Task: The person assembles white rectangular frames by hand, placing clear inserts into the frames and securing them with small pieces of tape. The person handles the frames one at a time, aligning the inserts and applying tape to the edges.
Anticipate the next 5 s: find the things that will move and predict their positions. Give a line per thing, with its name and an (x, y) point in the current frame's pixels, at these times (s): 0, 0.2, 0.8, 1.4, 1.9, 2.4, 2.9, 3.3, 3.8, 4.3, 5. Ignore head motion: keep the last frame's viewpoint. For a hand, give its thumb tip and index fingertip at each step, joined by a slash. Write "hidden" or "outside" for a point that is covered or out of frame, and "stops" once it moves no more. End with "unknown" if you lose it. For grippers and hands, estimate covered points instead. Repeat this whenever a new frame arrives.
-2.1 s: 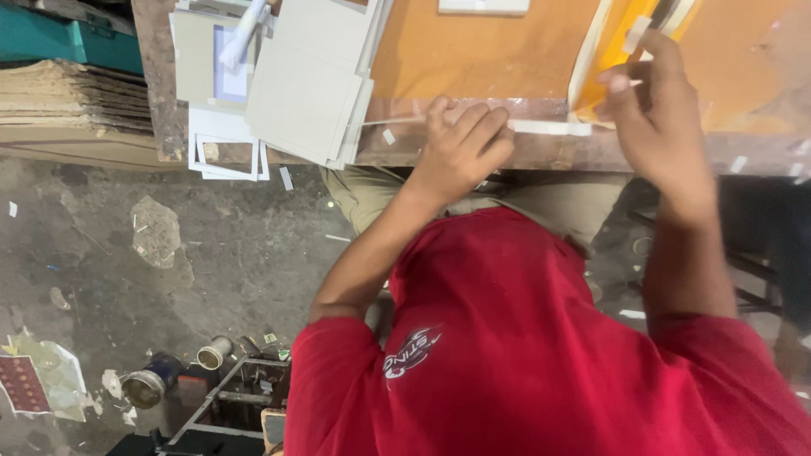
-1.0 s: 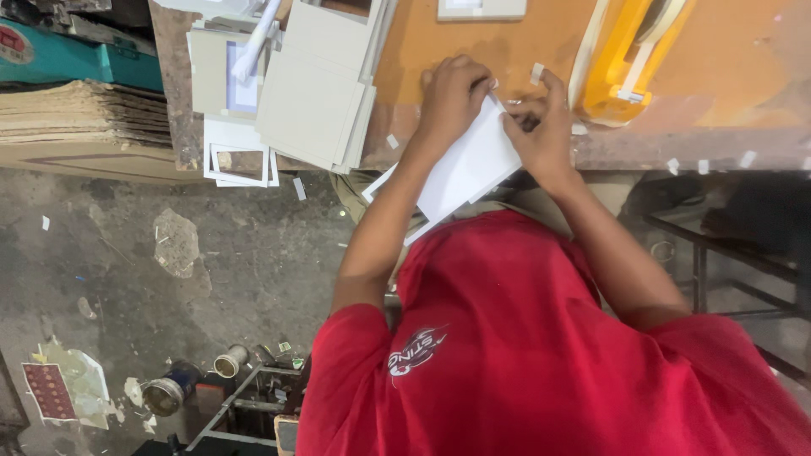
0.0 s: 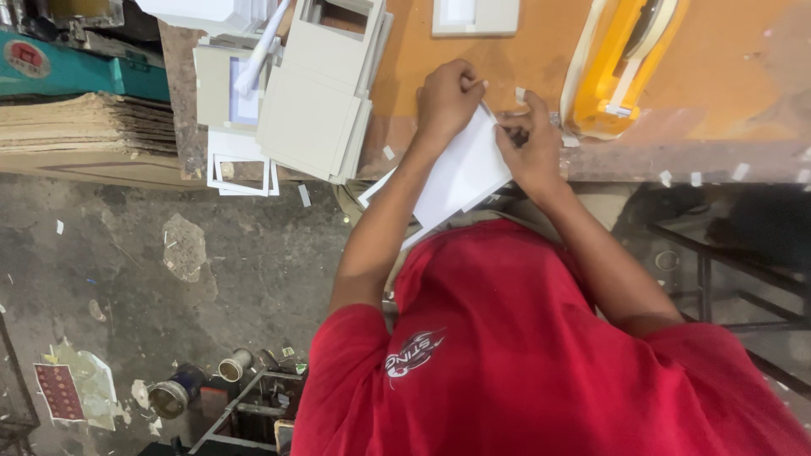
white cardboard frame with window cutout: (451, 175) (450, 173) (449, 178) (458, 184) (458, 190) (454, 177) (444, 175) (440, 179) (456, 178) (442, 153) (437, 154)
small piece of tape: (521, 95) (518, 94) (506, 92) (508, 84) (500, 86) (534, 88) (516, 138) (520, 119) (518, 117) (519, 146) (518, 144)
left hand: (484, 85)/(473, 82) (475, 84)/(459, 79) (463, 114)/(469, 108) (465, 118)/(469, 107) (470, 112)/(482, 109) (445, 99)/(455, 77) (515, 137)/(513, 134) (507, 126)/(499, 103) (484, 129)/(490, 121) (505, 151)/(501, 147) (512, 155)/(502, 147)
right hand: (497, 130)/(525, 93) (497, 132)/(522, 95) (493, 130)/(512, 92) (491, 127)/(512, 82) (489, 126)/(506, 83) (520, 113)/(531, 93) (517, 150)/(516, 137) (528, 126)/(547, 99) (525, 120)/(532, 104) (536, 137)/(536, 104) (527, 138)/(532, 110)

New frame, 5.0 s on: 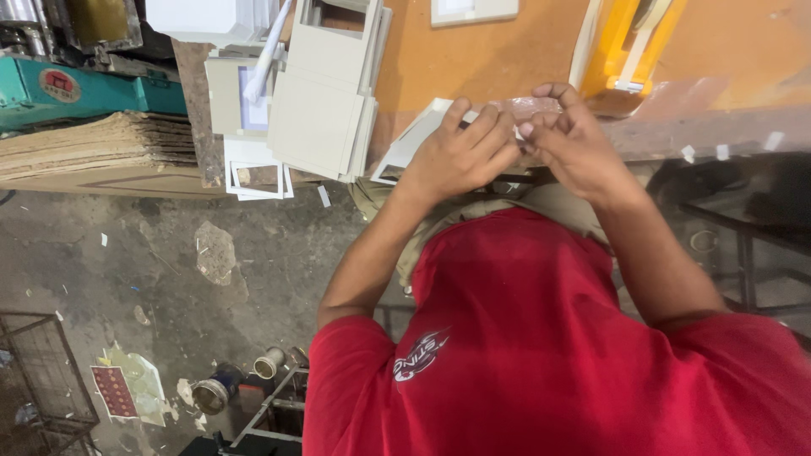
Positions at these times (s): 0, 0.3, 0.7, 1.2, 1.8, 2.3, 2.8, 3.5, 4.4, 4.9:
white cardboard frame with window cutout: (433, 149) (454, 142) (500, 145) (495, 151) (490, 143) (488, 140) (493, 145) (495, 146) (504, 153) (506, 147)
small piece of tape: (520, 132) (501, 87) hidden hidden hidden hidden hidden hidden hidden hidden
left hand: (511, 145)/(500, 137) (459, 107)/(461, 96) (459, 69)/(454, 67) (478, 59)/(467, 58) (466, 44)/(452, 55) (472, 36)/(460, 49) (463, 69)/(466, 56) (466, 69)/(468, 57) (462, 77)/(476, 69) (448, 84)/(458, 77)
right hand: (528, 125)/(533, 94) (547, 95)/(556, 79) (494, 79)/(497, 68) (493, 87)/(494, 75) (491, 90)/(491, 81) (492, 89)/(490, 79) (492, 89)/(490, 79) (492, 89)/(489, 81) (490, 91)/(488, 82) (652, 78)/(659, 80)

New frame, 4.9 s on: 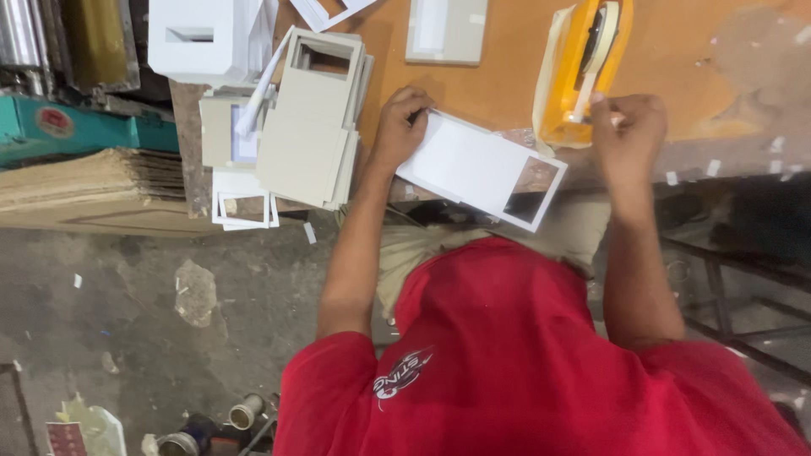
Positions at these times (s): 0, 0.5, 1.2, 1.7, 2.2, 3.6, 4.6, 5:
white cardboard frame with window cutout: (479, 167) (480, 159) (480, 159) (482, 159) (483, 158) (464, 179) (467, 159) (440, 172)
small piece of tape: hidden hidden hidden (656, 73) (659, 110) (547, 151) (565, 71) (607, 48)
left hand: (424, 112)/(432, 105) (421, 107)/(428, 99) (423, 108)/(429, 100) (421, 106)/(428, 97) (423, 106)/(430, 97) (445, 156)/(455, 140) (427, 134)/(417, 114) (432, 155)/(439, 133)
right hand: (601, 103)/(609, 105) (598, 101)/(585, 110) (576, 138)/(580, 136) (589, 120)/(661, 77) (604, 116)/(654, 103) (498, 181)/(527, 148) (512, 127)/(564, 71) (535, 109)/(590, 54)

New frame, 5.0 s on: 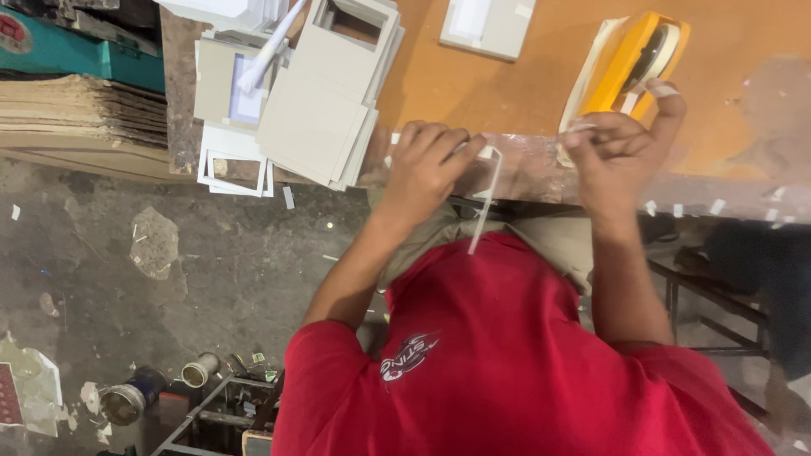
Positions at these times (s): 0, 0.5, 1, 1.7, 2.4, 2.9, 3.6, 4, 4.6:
white cardboard frame with window cutout: (471, 177) (475, 178) (480, 182) (483, 184) (485, 180) (483, 178) (477, 171) (493, 152) (479, 154)
small piece of tape: (663, 90) (579, 91) (548, 83) (548, 80) (551, 81) (544, 86) (530, 91) (576, 72) (544, 91)
left hand: (465, 157)/(481, 136) (479, 167)/(483, 158) (484, 167)/(480, 170) (486, 170)/(482, 171) (482, 171)/(481, 171) (485, 169)/(480, 168) (485, 176)/(481, 173) (447, 132)/(449, 128) (448, 120)/(444, 118)
right hand: (573, 132)/(644, 92) (535, 173)/(568, 84) (517, 173)/(540, 79) (518, 171)/(541, 76) (515, 164)/(548, 84) (509, 166)/(540, 88) (505, 170)/(526, 86) (591, 99)/(572, 72) (504, 143)/(539, 94)

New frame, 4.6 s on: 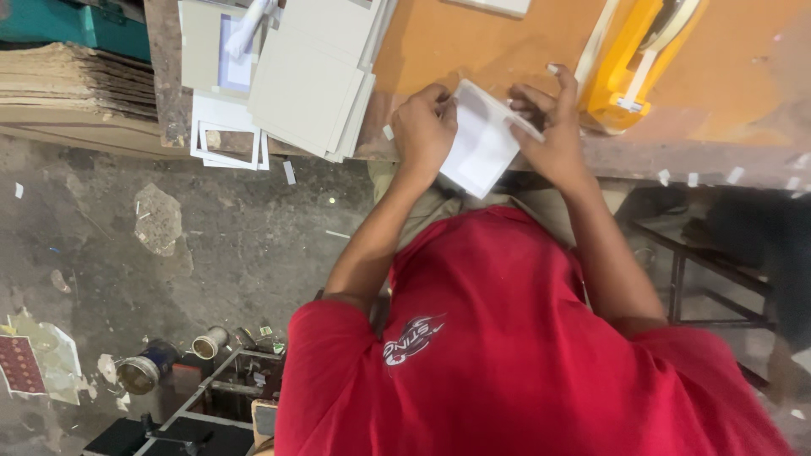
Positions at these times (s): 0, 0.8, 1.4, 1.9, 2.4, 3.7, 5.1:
white cardboard frame with window cutout: (484, 137) (481, 129) (477, 146) (477, 163) (481, 191) (474, 187) (478, 203)
small piece of tape: (554, 68) (545, 65) (532, 85) (558, 112) (560, 138) (541, 177) (529, 199)
left hand: (451, 100)/(448, 98) (452, 90)/(452, 81) (451, 113)/(460, 91) (456, 135)/(455, 101) (459, 146)/(465, 133) (455, 150)/(466, 137) (466, 184)/(482, 168)
right hand: (510, 124)/(550, 72) (505, 119)/(549, 66) (502, 125)/(527, 86) (546, 162)/(551, 119) (554, 149)/(555, 144) (547, 179)/(555, 111) (534, 203)/(529, 132)

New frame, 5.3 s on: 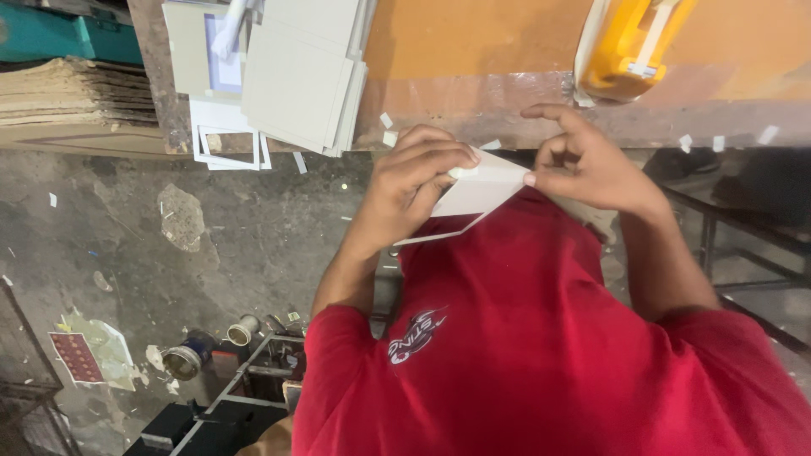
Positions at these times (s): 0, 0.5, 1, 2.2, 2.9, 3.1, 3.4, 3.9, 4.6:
white cardboard frame with window cutout: (464, 195) (475, 166) (475, 161) (475, 100) (488, 114) (489, 111) (489, 110) (486, 114) (485, 99)
small piece of tape: (525, 179) (531, 124) (537, 118) hidden hidden hidden hidden hidden hidden
left hand: (449, 177)/(469, 158) (436, 132)/(446, 109) (430, 119)/(434, 106) (444, 99)/(448, 73) (449, 72)/(459, 46) (475, 66)/(488, 48) (477, 65)/(498, 45) (476, 58)/(503, 53) (490, 117)/(485, 79)
right hand: (529, 182)/(522, 116) (604, 82)/(578, 79) (583, 83)/(589, 61) (512, 82)/(510, 69) (504, 83)/(507, 75) (506, 87)/(507, 72) (505, 81)/(509, 72) (512, 77)/(524, 78) (522, 92)/(526, 76)

